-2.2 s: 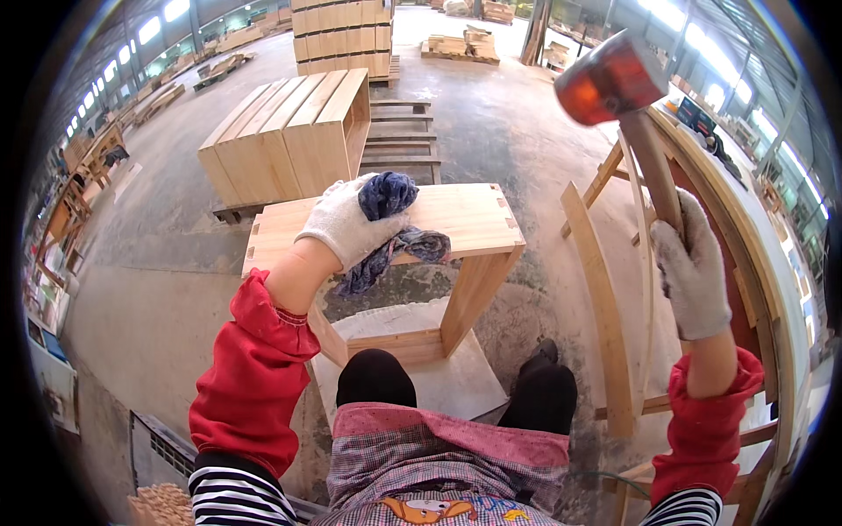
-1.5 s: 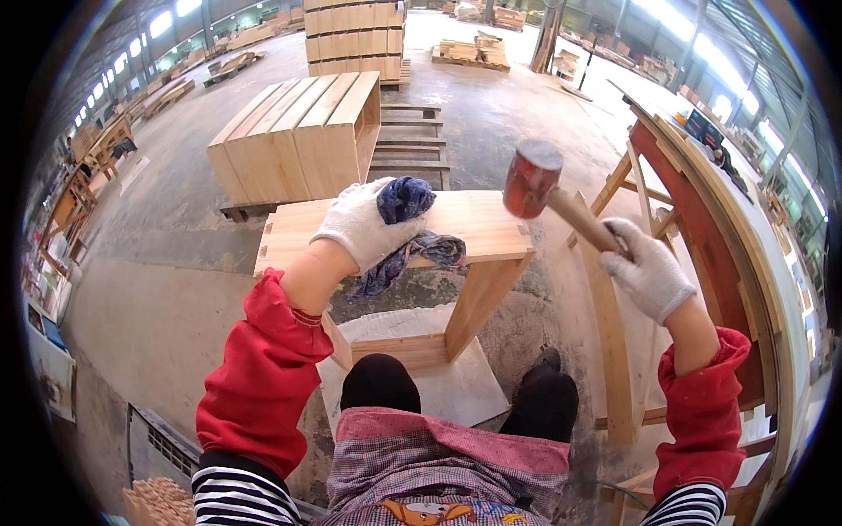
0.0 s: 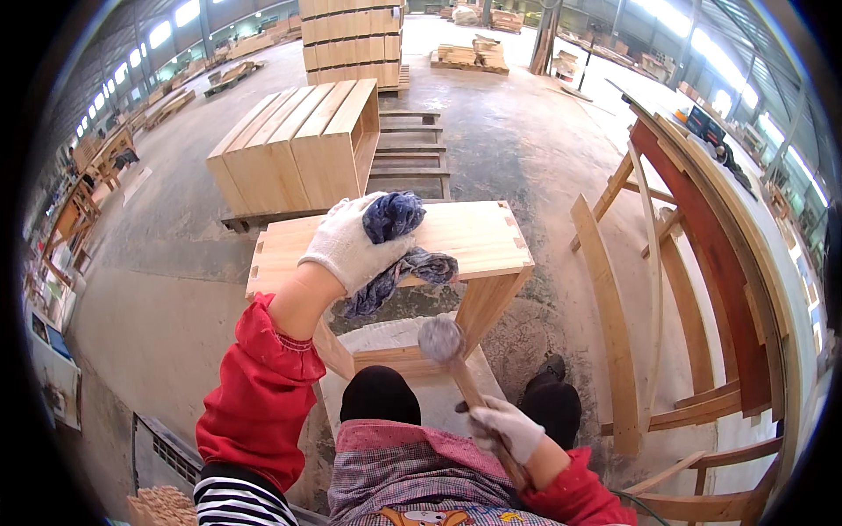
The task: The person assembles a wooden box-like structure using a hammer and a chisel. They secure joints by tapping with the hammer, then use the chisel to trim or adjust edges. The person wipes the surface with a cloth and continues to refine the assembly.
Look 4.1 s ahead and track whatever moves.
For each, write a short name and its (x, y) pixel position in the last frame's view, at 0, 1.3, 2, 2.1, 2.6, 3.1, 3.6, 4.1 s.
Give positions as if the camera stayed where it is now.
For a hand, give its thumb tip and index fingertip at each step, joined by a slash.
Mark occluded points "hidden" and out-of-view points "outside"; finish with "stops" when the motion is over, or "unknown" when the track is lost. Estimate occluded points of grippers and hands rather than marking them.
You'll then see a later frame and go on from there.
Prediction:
red-headed mallet with wooden handle: (455, 366) (492, 347) (508, 329) (514, 325) (502, 311) (508, 301) (501, 349) (617, 246)
blue patterned cloth: (396, 245) (401, 243) (407, 244) (418, 245) (418, 247) (422, 246) (431, 244) (431, 246)
dovetailed wooden box frame: (392, 250) (401, 251) (405, 252) (414, 252) stops
left hand: (410, 240)/(399, 213) (415, 240)/(404, 213) (420, 239)/(410, 212) (431, 238)/(420, 210) (435, 243)/(421, 216) (433, 240)/(422, 213) (440, 238)/(427, 209) (441, 238)/(429, 211)
right hand: (473, 410)/(463, 413) (500, 375)/(490, 380) (523, 384)/(508, 376) (523, 383)/(509, 376) (503, 318)/(494, 330) (511, 306)/(510, 318) (528, 402)/(527, 387) (652, 312)/(658, 265)

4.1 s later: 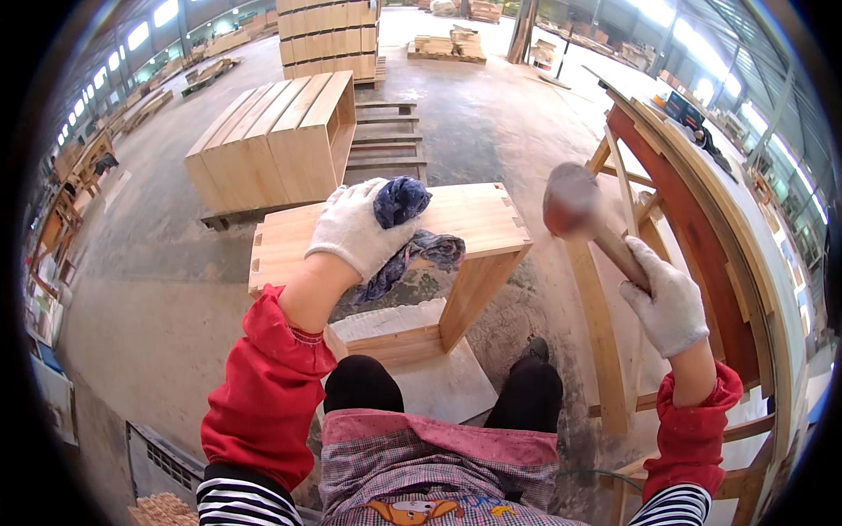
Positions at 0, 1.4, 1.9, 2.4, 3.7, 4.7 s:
red-headed mallet with wooden handle: (592, 224) (582, 249) (463, 221) (292, 236) (271, 115) (281, 189)
blue patterned cloth: (405, 229) (360, 229) (267, 261) (271, 269) stops
dovetailed wooden box frame: (393, 237) (392, 231) (365, 213) (393, 214) (373, 221) (382, 222)
left hand: (414, 221)/(402, 194) (364, 220)/(349, 196) (296, 277)/(263, 242) (291, 276)/(268, 253) stops
right hand: (631, 288)/(635, 242) (609, 309)/(614, 264) (513, 292)/(507, 236) (357, 259)/(347, 202) (329, 207)/(335, 151) (328, 230)/(333, 185)

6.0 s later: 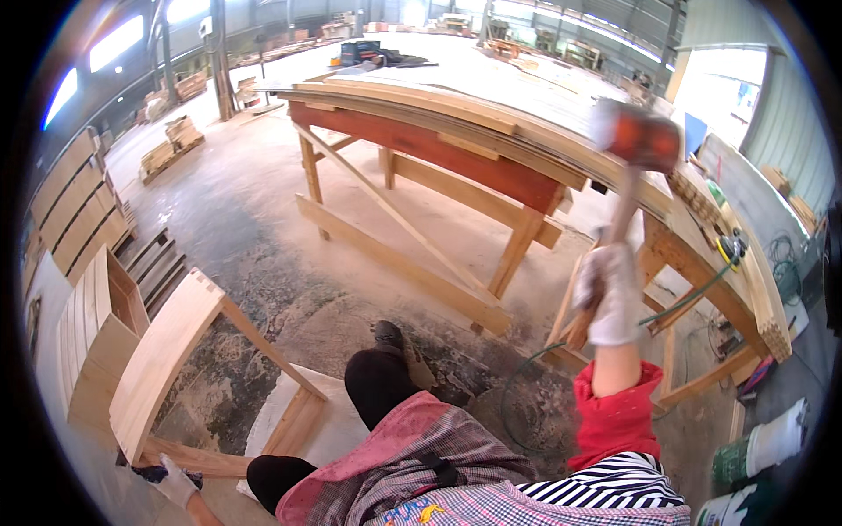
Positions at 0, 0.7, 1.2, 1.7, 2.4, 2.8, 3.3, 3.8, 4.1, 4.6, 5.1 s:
red-headed mallet with wooden handle: (631, 171) (670, 212) hidden hidden hidden hidden hidden hidden hidden hidden hidden
blue patterned cloth: (153, 472) (171, 489) outside outside (238, 513) (261, 427) (155, 478) (150, 453) stops
claw hammer with black grip: hidden hidden hidden hidden outside (281, 418) (213, 423) (101, 462) (91, 434) (94, 445) (78, 424)
left hand: (154, 458)/(134, 462) (183, 467)/(159, 467) outside unknown
right hand: (608, 246)/(594, 239) (671, 233)/(660, 234) (343, 260)/(333, 263) (299, 294)/(301, 301) (305, 413)/(275, 391) (315, 423)/(301, 410) (250, 430)/(235, 414) (124, 437)/(107, 419) (119, 423)/(102, 400) stops

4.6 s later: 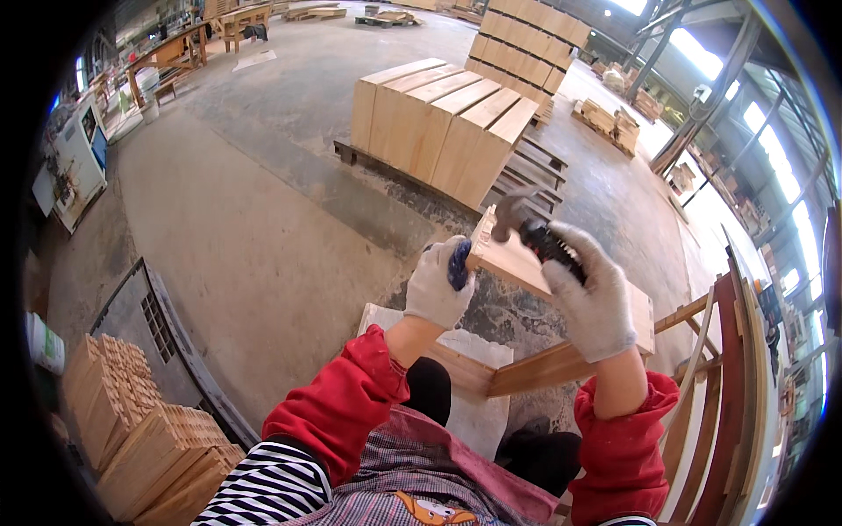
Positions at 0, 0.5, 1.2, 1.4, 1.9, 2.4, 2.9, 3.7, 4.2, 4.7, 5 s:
blue patterned cloth: (459, 263) (460, 263) (458, 266) (455, 265) (457, 265) (456, 265) (457, 266) (453, 265) (434, 272) (591, 228) (597, 273)
claw hammer with black grip: (538, 235) (572, 217) (567, 226) (547, 231) (575, 223) (536, 230) (571, 205) (541, 209) (630, 313) (720, 365) (703, 362)
dovetailed wooden box frame: (563, 276) (561, 269) (557, 270) (556, 277) (556, 271) (564, 279) (558, 273) (562, 278) (555, 276) (615, 299) (601, 298)
left hand: (469, 273)/(461, 239) (470, 274)/(460, 240) (470, 274)/(460, 240) (468, 276)/(457, 243) (468, 275)/(458, 242) (468, 274)/(460, 241) (467, 275)/(460, 241) (462, 275)/(455, 242) (457, 276)/(450, 237) (588, 240)/(606, 206) (591, 290)/(605, 256)
right hand: (549, 269)/(552, 233) (556, 265)/(561, 233) (558, 271)/(563, 236) (558, 263)/(557, 230) (555, 269)/(559, 234) (543, 254)/(544, 225) (560, 240)/(560, 214) (542, 225)/(540, 211) (620, 333)/(618, 317) (706, 382)/(711, 364) (692, 378)/(697, 361)

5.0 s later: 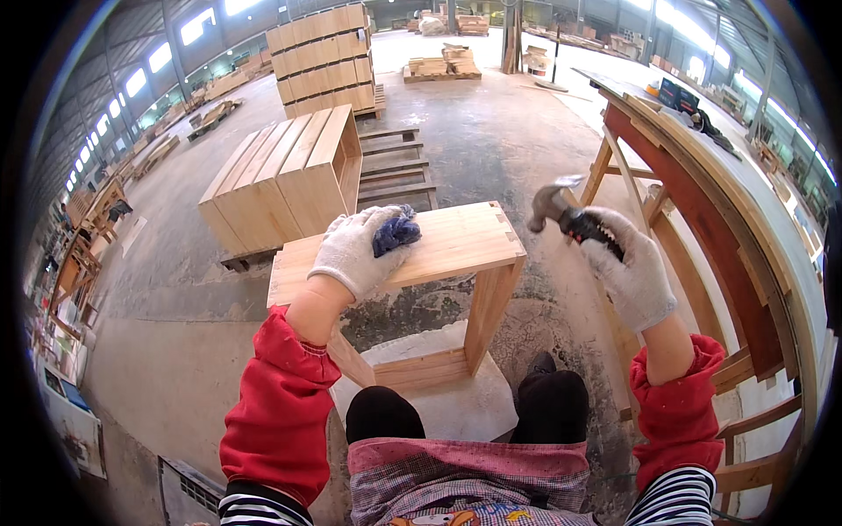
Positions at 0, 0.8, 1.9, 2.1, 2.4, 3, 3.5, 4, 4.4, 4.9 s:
blue patterned cloth: (395, 233) (390, 232) (392, 232) (389, 233) (389, 232) (397, 231) (366, 255) stops
claw hammer with black grip: (576, 224) (563, 187) (551, 186) (534, 193) (526, 197) (528, 213) (547, 310) (536, 311) (531, 315) (536, 319)
dovetailed wooden box frame: (405, 255) (401, 256) (401, 254) (399, 255) (399, 254) (401, 252) (395, 247) (394, 256) (388, 255) (379, 260)
left hand: (404, 251)/(397, 211) (399, 250)/(392, 214) (395, 248)/(388, 213) (394, 248)/(387, 213) (395, 247)/(389, 215) (400, 245)/(390, 213) (485, 232)/(467, 186) (492, 203)/(475, 210) (489, 189)/(473, 187) (257, 244)/(253, 228)
right hand: (584, 247)/(581, 223) (564, 214)/(559, 195) (551, 212)/(552, 198) (545, 203)/(545, 191) (535, 205)/(534, 193) (544, 221)/(543, 203) (553, 306)/(546, 315) (544, 313)/(536, 313) (539, 312)/(533, 317) (544, 310)/(539, 323)

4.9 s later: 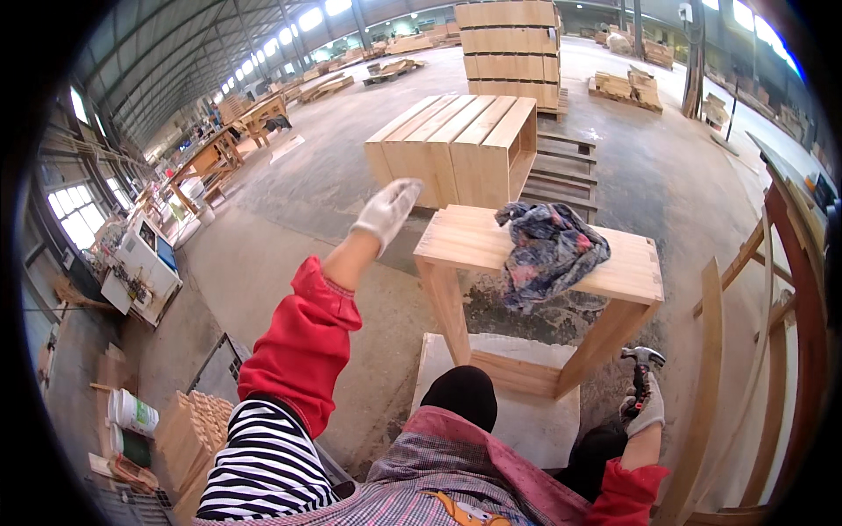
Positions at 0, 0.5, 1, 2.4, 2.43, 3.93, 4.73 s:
claw hammer with black grip: (641, 376) (640, 375) (673, 368) (451, 214) (458, 224) (466, 179) (452, 203)
dovetailed wooden box frame: (537, 255) (542, 253) (545, 252) (560, 253) (561, 252) (552, 245) (556, 256)
left hand: (430, 194)/(429, 179) (452, 227)/(456, 204) (459, 200)/(461, 202) (475, 259)/(458, 215) (475, 259)/(458, 215) (465, 272)/(450, 224) (462, 273)/(447, 224)
right hand: (651, 371)/(641, 381) (647, 366)/(639, 372) (680, 362)/(675, 362) (460, 239)/(462, 209) (464, 242)/(467, 216) (463, 207)/(474, 189) (448, 222)/(458, 199)

